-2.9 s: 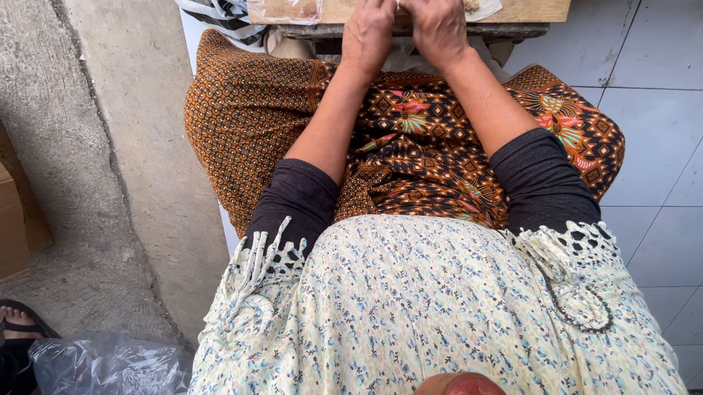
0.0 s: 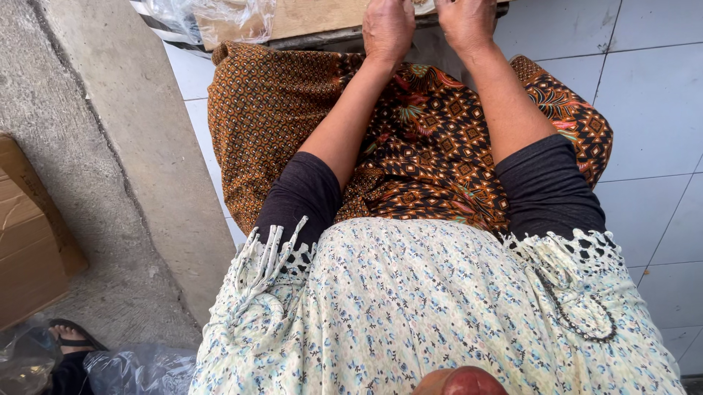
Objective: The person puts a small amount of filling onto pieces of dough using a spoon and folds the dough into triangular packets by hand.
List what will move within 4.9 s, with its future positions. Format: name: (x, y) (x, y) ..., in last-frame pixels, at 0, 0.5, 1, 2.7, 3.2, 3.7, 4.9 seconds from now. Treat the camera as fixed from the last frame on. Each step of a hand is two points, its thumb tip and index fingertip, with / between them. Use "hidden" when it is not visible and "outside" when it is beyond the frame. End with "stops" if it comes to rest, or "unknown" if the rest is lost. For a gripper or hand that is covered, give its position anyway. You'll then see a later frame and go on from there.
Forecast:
thin dough wrapper with filling: (424, 7) (418, 8) (419, 9) outside outside stops
left hand: outside (395, 0)/(399, 6) outside (391, 8)/outside (390, 13)/(396, 8) (397, 13)/(395, 13) (383, 12)/outside

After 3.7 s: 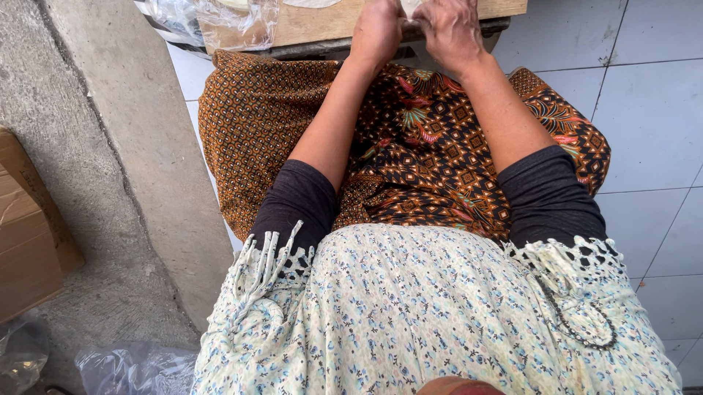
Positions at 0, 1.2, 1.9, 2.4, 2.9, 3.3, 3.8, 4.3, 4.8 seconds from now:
thin dough wrapper with filling: (311, 2) (311, 2) (311, 2) (311, 2) (311, 2) (302, 4) (292, 9) (280, 13) (309, 3)
left hand: (400, 17)/(398, 17) (386, 17)/outside (387, 24)/outside (352, 29)/(350, 21) outside/(319, 1) outside outside outside outside
right hand: (422, 21)/(421, 22) (431, 24)/outside (426, 15)/outside (421, 19)/(428, 10) (400, 8)/(403, 4) outside outside outside outside

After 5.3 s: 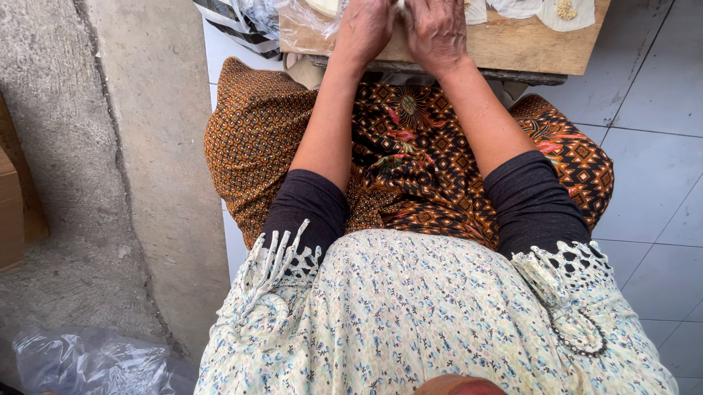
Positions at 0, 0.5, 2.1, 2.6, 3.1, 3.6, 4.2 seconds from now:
thin dough wrapper with filling: (400, 5) (404, 0) outside (436, 56) hidden hidden hidden
thin dough wrapper with filling: (475, 10) (475, 10) (475, 10) (475, 10) (475, 10) (461, 10) (453, 12)

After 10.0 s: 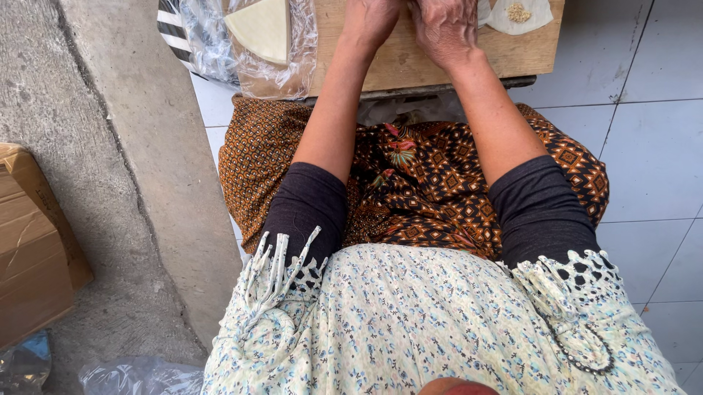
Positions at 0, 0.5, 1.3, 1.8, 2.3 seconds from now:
thin dough wrapper with filling: (483, 11) hidden hidden (449, 5) (445, 8)
right hand: (419, 0)/(415, 1) (426, 6)/(424, 9) (422, 96)/(432, 90) (477, 10)/outside (464, 3)/outside

